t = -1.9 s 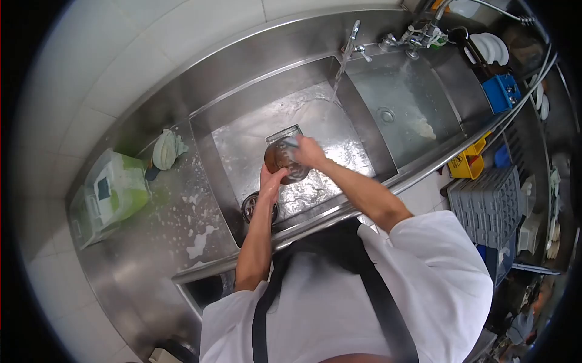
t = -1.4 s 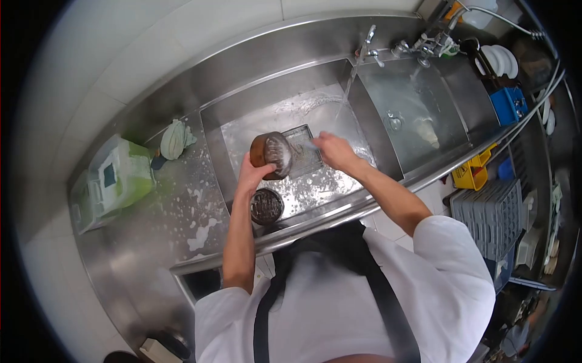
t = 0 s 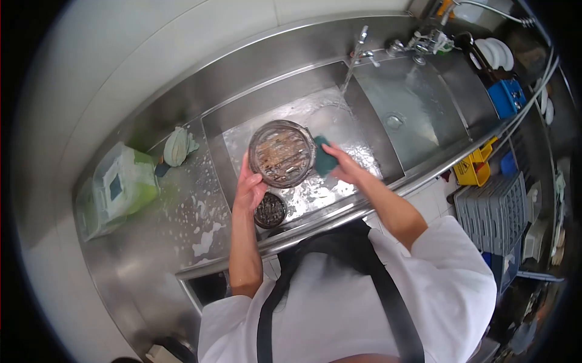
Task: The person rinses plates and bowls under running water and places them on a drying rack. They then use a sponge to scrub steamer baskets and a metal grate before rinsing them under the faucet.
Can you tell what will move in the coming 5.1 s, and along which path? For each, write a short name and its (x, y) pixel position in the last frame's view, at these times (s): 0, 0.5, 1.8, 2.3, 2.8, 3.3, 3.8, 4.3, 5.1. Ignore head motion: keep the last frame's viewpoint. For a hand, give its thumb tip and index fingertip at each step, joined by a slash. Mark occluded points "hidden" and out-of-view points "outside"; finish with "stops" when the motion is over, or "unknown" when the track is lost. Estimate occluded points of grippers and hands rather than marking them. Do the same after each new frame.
light brown bamboo steamer basket: (282, 153) (301, 163) (330, 116) stops
dark brown bamboo steamer basket: (269, 210) (269, 210) (286, 205) (298, 163) (306, 160) (297, 171) (315, 161) (331, 107) (331, 107)
blue and green sponge: (324, 156) (304, 142) (320, 142) (316, 157) (305, 147) (308, 160) (323, 168) (335, 150) (100, 193)
left hand: (259, 172)/(256, 150) (299, 162)/(295, 152) (274, 206)/(271, 198) (292, 172)/(288, 169) (295, 170)/(284, 145) (295, 174)/(280, 164) (306, 164)/(307, 154) (279, 164)/(276, 159) (238, 245)/(233, 233)
right hand: (325, 145)/(316, 142) (307, 147)/(308, 140) (321, 138)/(317, 137) (321, 166)/(317, 153) (310, 165)/(307, 160) (308, 150)/(298, 152) (326, 165)/(325, 158) (334, 152)/(336, 136) (291, 127)/(286, 129)

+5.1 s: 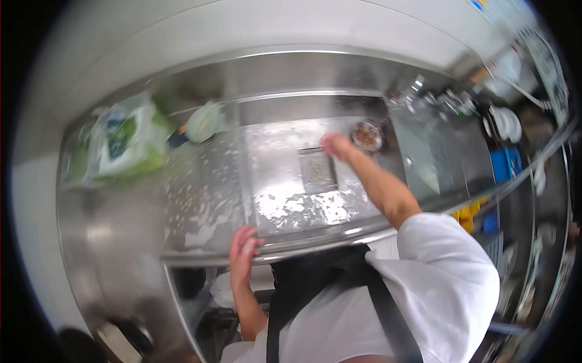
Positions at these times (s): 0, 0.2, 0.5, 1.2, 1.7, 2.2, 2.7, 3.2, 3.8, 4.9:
light brown bamboo steamer basket: (352, 140) (352, 140) (352, 140) (352, 140) (352, 140) (351, 137) (350, 134) (338, 136) (377, 108) (434, 139)
dark brown bamboo steamer basket: (366, 136) (366, 136) (366, 136) (363, 125) (376, 108) (399, 132) (444, 128) stops
left hand: (252, 242)/(247, 228) (273, 217)/(265, 204) (364, 161)/(359, 157) (360, 116)/(354, 123) (340, 107)/(336, 108) (362, 116)/(365, 115) (355, 128)/(337, 125) (338, 141)/(326, 141) (367, 138)/(359, 136) (340, 210)/(334, 198)
right hand: (325, 138)/(320, 139) (382, 95)/(380, 94) (372, 98)/(370, 99) (374, 130)/(373, 121) (376, 109)/(383, 113) (416, 134)/(416, 131) (422, 159)/(418, 159) (422, 118)/(412, 119) (382, 117)/(385, 114) (410, 137)/(406, 136)

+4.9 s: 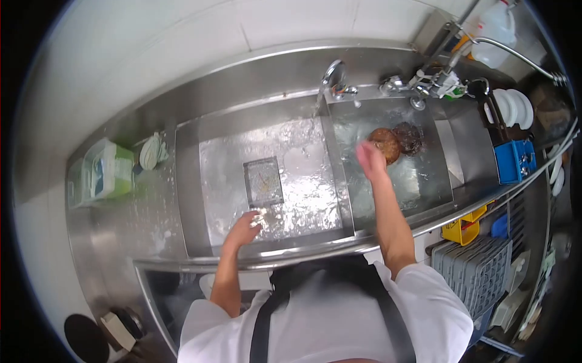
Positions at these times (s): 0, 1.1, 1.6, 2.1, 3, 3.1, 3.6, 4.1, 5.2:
left hand: (258, 225)/(257, 212) (219, 251)/(217, 250) (218, 250)/(218, 249) (220, 257)/(220, 255) (218, 251)/(219, 250) (216, 251)/(217, 249) (215, 254)/(216, 253) (217, 251)/(218, 249) (226, 197)/(210, 186)
right hand: (365, 144)/(361, 142) (414, 154)/(403, 152) (397, 154)/(381, 150) (386, 174)/(377, 174) (400, 166)/(390, 163) (408, 172)/(404, 170) (370, 170)/(353, 169) (364, 174)/(348, 181) (343, 142)/(348, 136)

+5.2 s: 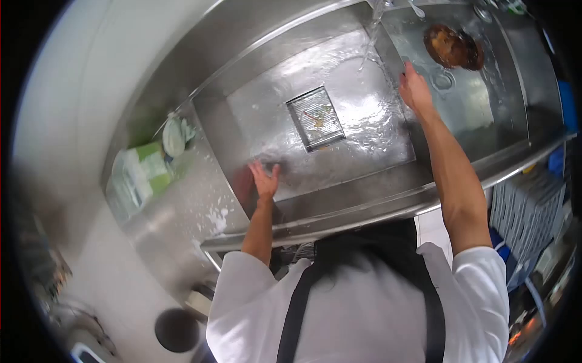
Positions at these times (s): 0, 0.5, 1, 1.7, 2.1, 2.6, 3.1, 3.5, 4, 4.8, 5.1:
left hand: (277, 165)/(255, 158) (291, 130)/(270, 120) (280, 102)/(270, 90) (305, 121)/(293, 109) (276, 149)/(259, 160) (295, 92)/(276, 86) (340, 131)/(333, 111) (301, 171)/(299, 170) (327, 166)/(331, 163) (292, 166)/(292, 166) (273, 191)/(272, 191)

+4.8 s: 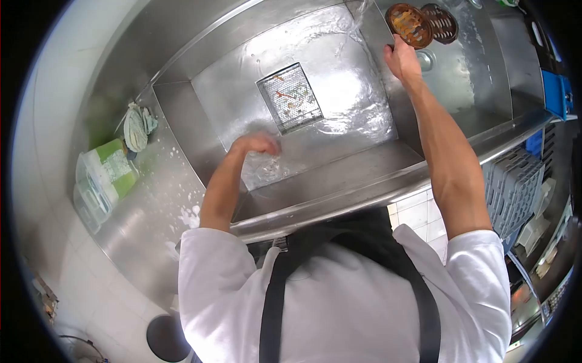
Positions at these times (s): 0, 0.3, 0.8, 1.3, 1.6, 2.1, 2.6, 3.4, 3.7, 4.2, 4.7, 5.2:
left hand: (269, 156)/(269, 156) (249, 184)/(249, 185) (262, 164)/(265, 164) (271, 140)/(273, 137) (283, 176)/(287, 174) (257, 179)/(257, 181) (253, 119)/(255, 113) (283, 105)/(269, 95) (310, 162)/(314, 161) (279, 180)/(281, 179) (310, 134)/(313, 137) (268, 100)/(264, 94)
right hand: (387, 47)/(392, 39) (385, 47)/(390, 38) (385, 46)/(391, 37) (383, 46)/(389, 37) (379, 45)/(385, 36) (386, 46)/(391, 37) (383, 49)/(388, 38) (383, 47)/(389, 37) (380, 45)/(386, 35) (383, 48)/(390, 39) (392, 40)/(395, 40) (372, 41)/(373, 36)

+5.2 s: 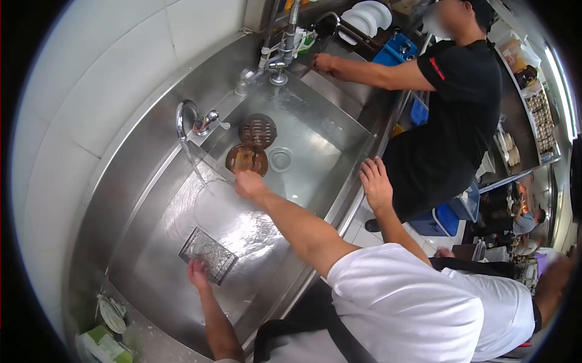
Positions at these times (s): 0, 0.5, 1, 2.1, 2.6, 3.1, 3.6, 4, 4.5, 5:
light brown bamboo steamer basket: (246, 161) (246, 161) (259, 169) (228, 25) stops
dark brown bamboo steamer basket: (257, 131) (257, 131) (257, 131) (257, 131) (292, 130) (240, 99) (183, 48) (175, 68) stops
curved chrome faucet spout: (183, 110) (183, 110) (183, 110) (183, 110) (183, 110) (186, 121) (211, 97) stops
left hand: (199, 260)/(195, 256) (240, 274)/(230, 262) (243, 341)/(227, 335) (249, 353)/(246, 352) (239, 329)/(233, 325) (229, 136)/(186, 129) (304, 231)/(290, 213) (276, 339)/(271, 337) (284, 347)/(281, 346) (298, 349)/(295, 349)
right hand: (238, 181)/(237, 175) (239, 184)/(239, 178) (254, 178)/(257, 177) (264, 53)/(271, 35) (304, 133)/(290, 138) (265, 87)/(251, 84) (217, 60)/(203, 40) (296, 148)/(291, 151) (296, 107)/(286, 109) (292, 172)/(288, 176)

